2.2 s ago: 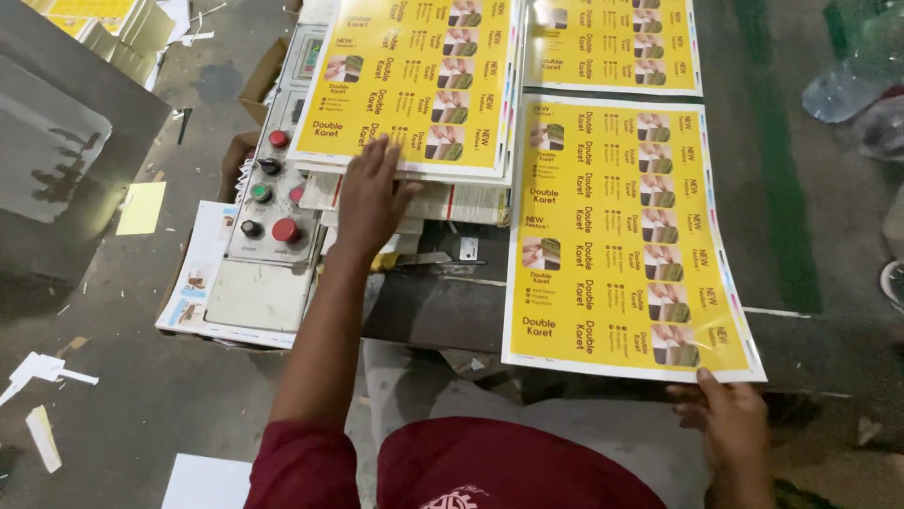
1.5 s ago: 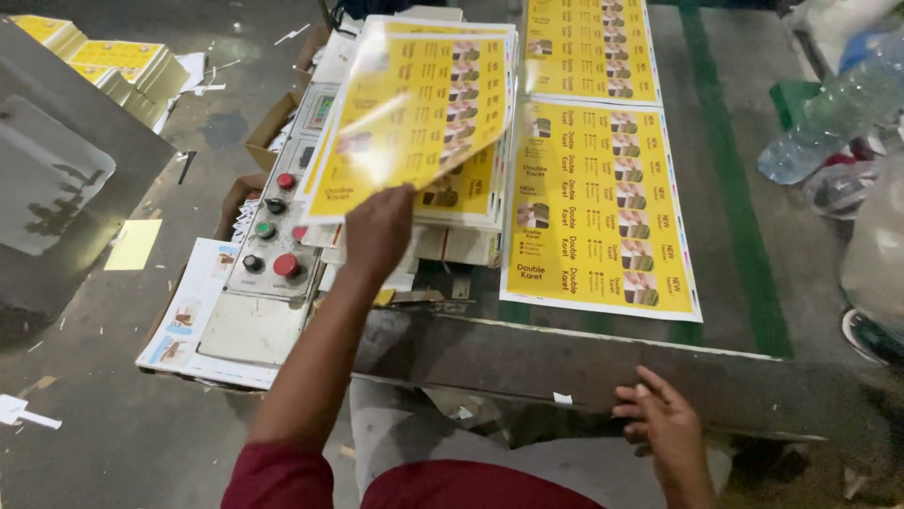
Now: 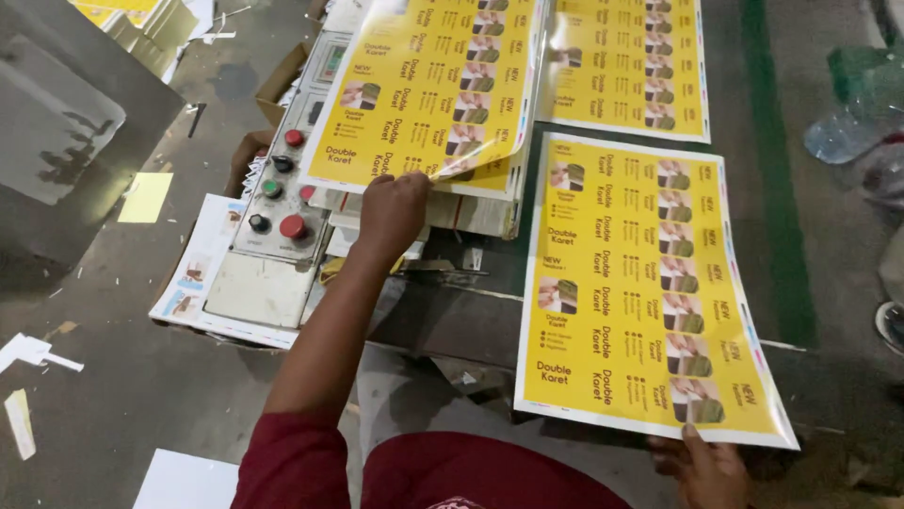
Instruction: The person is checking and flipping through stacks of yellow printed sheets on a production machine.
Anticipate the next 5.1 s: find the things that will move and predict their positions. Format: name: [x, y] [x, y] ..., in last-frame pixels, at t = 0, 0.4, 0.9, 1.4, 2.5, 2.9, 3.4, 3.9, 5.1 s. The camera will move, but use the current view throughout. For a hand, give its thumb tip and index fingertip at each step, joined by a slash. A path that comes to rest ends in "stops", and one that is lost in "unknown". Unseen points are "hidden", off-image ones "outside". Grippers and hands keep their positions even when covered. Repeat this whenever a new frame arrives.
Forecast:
yellow printed sheet: [636, 283] [632, 227] [663, 45] [663, 45] [663, 45] [663, 45] [663, 45] hidden hidden
yellow printed sheet: [427, 85] [429, 82] [458, 120] [530, 211] [634, 254] [625, 201] [635, 49] stops
yellow printed sheet: hidden hidden [338, 88] [338, 88] [440, 103] [426, 99] [492, 190] [599, 229] [622, 219]
yellow printed sheet: hidden hidden hidden hidden hidden [476, 181] [476, 181] [476, 181] [424, 94]
left hand: [421, 190]/[422, 190] [415, 195]/[416, 190] [489, 243]/[493, 224] [543, 371]/[560, 349] [426, 197]/[418, 202] [405, 188]/[407, 184] [529, 331]/[540, 302] [450, 243]/[447, 208] [396, 180]/[395, 173]
right hand: [691, 433]/[687, 420] [668, 351]/[662, 346] [629, 359]/[623, 339] [618, 347]/[607, 332] [701, 403]/[695, 398] [689, 330]/[680, 323] [578, 356]/[575, 323] [676, 379]/[675, 365] [683, 350]/[683, 344]

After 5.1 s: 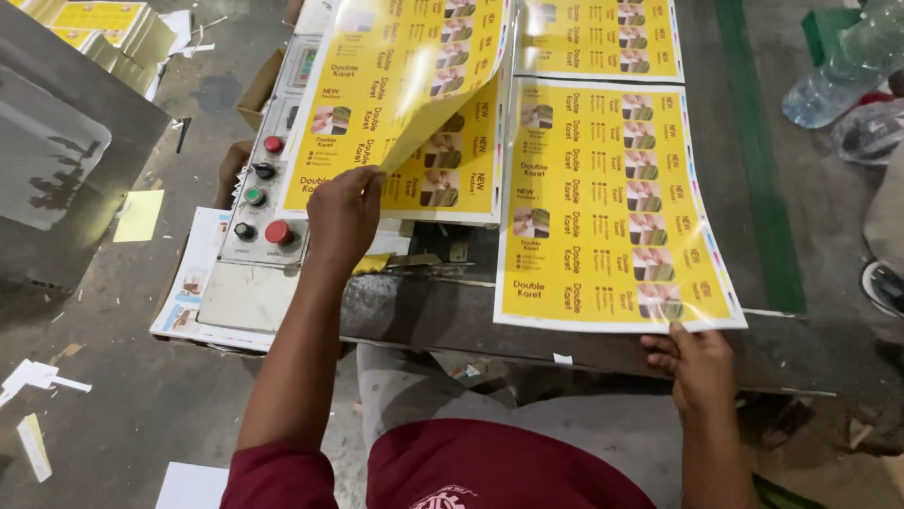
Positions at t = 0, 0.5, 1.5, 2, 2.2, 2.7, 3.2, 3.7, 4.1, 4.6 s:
yellow printed sheet: [605, 201] [600, 63] [600, 63] [600, 63] [600, 63] [600, 63] [600, 63] hidden hidden hidden
yellow printed sheet: [395, 92] [429, 152] [635, 256] [608, 241] [603, 231] [603, 35] stops
yellow printed sheet: [452, 170] [452, 170] [404, 90] [411, 136] [408, 144] [433, 183] [572, 234] [627, 252] [618, 245] [609, 206]
yellow printed sheet: hidden hidden hidden [391, 54] [391, 54] [391, 54] [391, 54] [391, 54] [421, 60] [434, 111]
left hand: [376, 180]/[375, 173] [473, 276]/[483, 260] [397, 194]/[394, 196] [419, 235]/[416, 228] [420, 243]/[419, 238] [483, 305]/[487, 290] [520, 283]/[516, 281] [439, 196]/[410, 149] [395, 164]/[395, 166] [423, 236]/[426, 231]
right hand: [678, 327]/[677, 321] [598, 346]/[593, 324] [728, 410]/[721, 400] [693, 398]/[687, 399] [682, 370]/[680, 363] [654, 366]/[647, 347] [669, 360]/[681, 315] [702, 394]/[705, 381] [697, 395]/[696, 389] [676, 330]/[677, 320]

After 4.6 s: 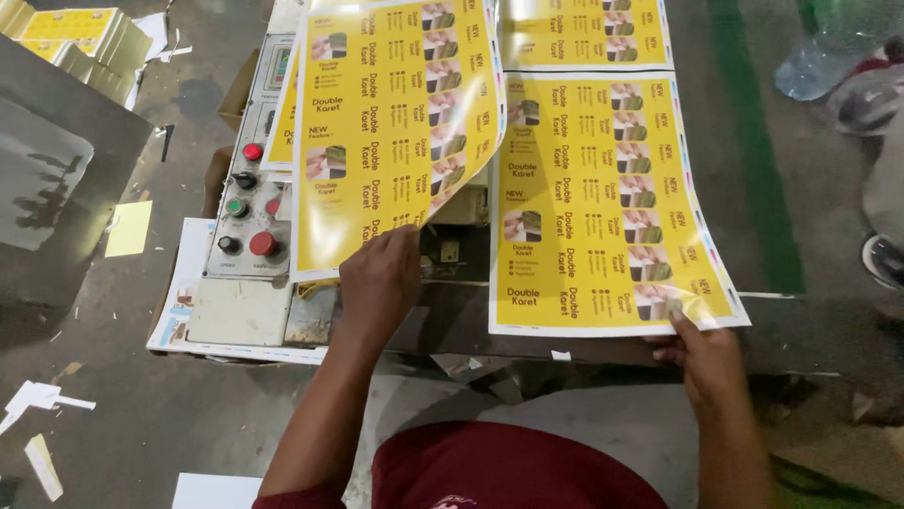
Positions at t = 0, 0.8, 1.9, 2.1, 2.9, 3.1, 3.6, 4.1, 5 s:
yellow printed sheet: [600, 201] [577, 22] [577, 22] [577, 22] [577, 22] [577, 22] hidden hidden hidden
yellow printed sheet: [398, 127] [501, 222] [624, 228] [611, 220] [583, 39] stops
yellow printed sheet: [282, 127] [282, 127] [387, 75] [395, 93] [462, 215] [513, 226] [631, 234] [640, 237] [595, 36]
yellow printed sheet: hidden hidden hidden hidden [334, 86] [334, 86] [334, 86] [391, 90] [396, 141]
left hand: [411, 242]/[413, 236] [544, 361]/[546, 338] [391, 166]/[392, 158] [407, 188]/[407, 183] [523, 339]/[528, 319] [567, 375]/[572, 348] [435, 191]/[418, 151] [393, 185]/[398, 170] [425, 246]/[426, 234]
right hand: [677, 318]/[678, 307] [592, 342]/[579, 334] [726, 383]/[718, 378] [706, 376]/[699, 375] [603, 358]/[596, 331] [600, 349]/[588, 336] [720, 376]/[712, 366] [725, 393]/[717, 378] [686, 307]/[685, 292]

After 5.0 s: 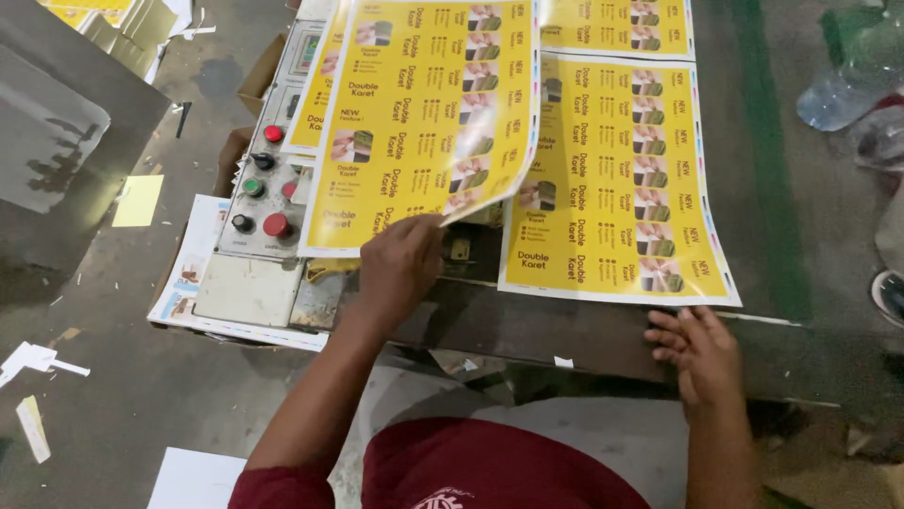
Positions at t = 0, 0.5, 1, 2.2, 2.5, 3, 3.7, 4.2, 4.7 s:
yellow printed sheet: [424, 120] [522, 197] [611, 228] [625, 184] [645, 39] stops
yellow printed sheet: [314, 92] [314, 92] [314, 92] [430, 117] [460, 154] [565, 209] [646, 249] [633, 222] [625, 48]
yellow printed sheet: hidden hidden hidden [331, 87] [331, 87] [331, 87] [331, 87] [440, 99] [441, 141]
left hand: [435, 234]/[437, 222] [566, 347]/[571, 314] [449, 188]/[431, 149] [436, 222]/[435, 219] [491, 281]/[494, 263] [548, 278]/[541, 274] [426, 185]/[422, 154] [440, 187]/[436, 193] [466, 256]/[470, 239]
right hand: [686, 315]/[686, 301] [596, 338]/[585, 323] [697, 387]/[691, 374] [691, 318]/[682, 311] [652, 350]/[646, 325] [641, 350]/[635, 337] [720, 404]/[712, 397] [688, 366]/[682, 359] [677, 338]/[682, 315]

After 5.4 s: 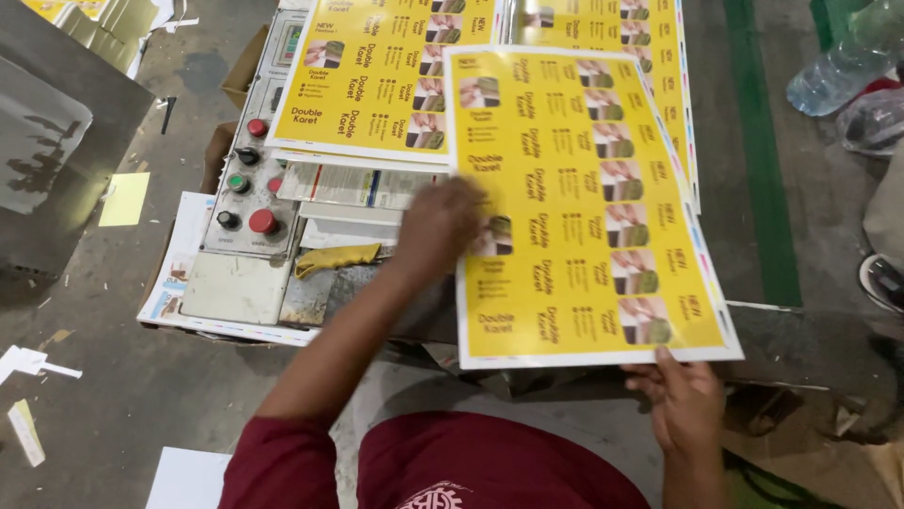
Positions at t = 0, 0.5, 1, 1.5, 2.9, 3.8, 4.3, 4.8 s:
yellow printed sheet: [582, 205] [628, 245] [608, 232] [607, 183] [606, 43] [606, 43] hidden hidden
yellow printed sheet: [374, 73] [374, 73] [410, 104] [422, 122] [628, 245] [606, 187] [613, 41] [613, 41]
yellow printed sheet: hidden hidden [295, 94] [295, 94] [295, 94] [421, 123] [517, 189] [601, 221]
left hand: [478, 219]/[485, 212] [417, 182]/[397, 153] [421, 185]/[418, 197] [443, 224]/[439, 222] [417, 177]/[408, 148] [447, 219]/[446, 215] [571, 352]/[568, 312] [444, 162]/[432, 132]
right hand: [664, 354]/[661, 338] [708, 394]/[702, 389] [684, 384]/[680, 382] [680, 314]/[670, 308] [707, 394]/[699, 391] [672, 307]/[670, 300] [588, 351]/[578, 326] [698, 374]/[691, 355]

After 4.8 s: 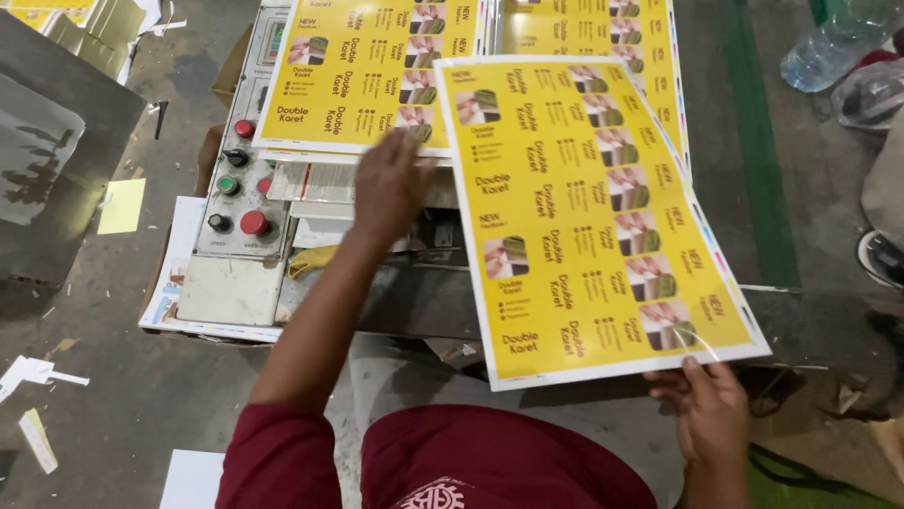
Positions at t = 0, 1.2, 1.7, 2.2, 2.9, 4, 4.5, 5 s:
yellow printed sheet: [586, 215] [598, 187] [604, 38] [604, 38] [604, 38] hidden hidden hidden
yellow printed sheet: [370, 71] [405, 121] [473, 167] [556, 209] [621, 220] [627, 143] stops
yellow printed sheet: hidden [290, 94] [290, 94] [290, 94] [382, 61] [472, 153] [534, 202] [586, 201]
left hand: [429, 159]/[416, 130] [431, 211]/[428, 211] [514, 300]/[516, 282] [493, 226]/[484, 236] [392, 157]/[392, 147] [505, 285]/[509, 269] [522, 305]/[524, 279] [440, 178]/[402, 140]
right hand: [692, 363]/[685, 344] [668, 327]/[666, 317] [623, 346]/[620, 316] [650, 349]/[644, 333] [700, 374]/[691, 364] [613, 344]/[607, 318] [622, 346]/[615, 336] [677, 342]/[675, 333]

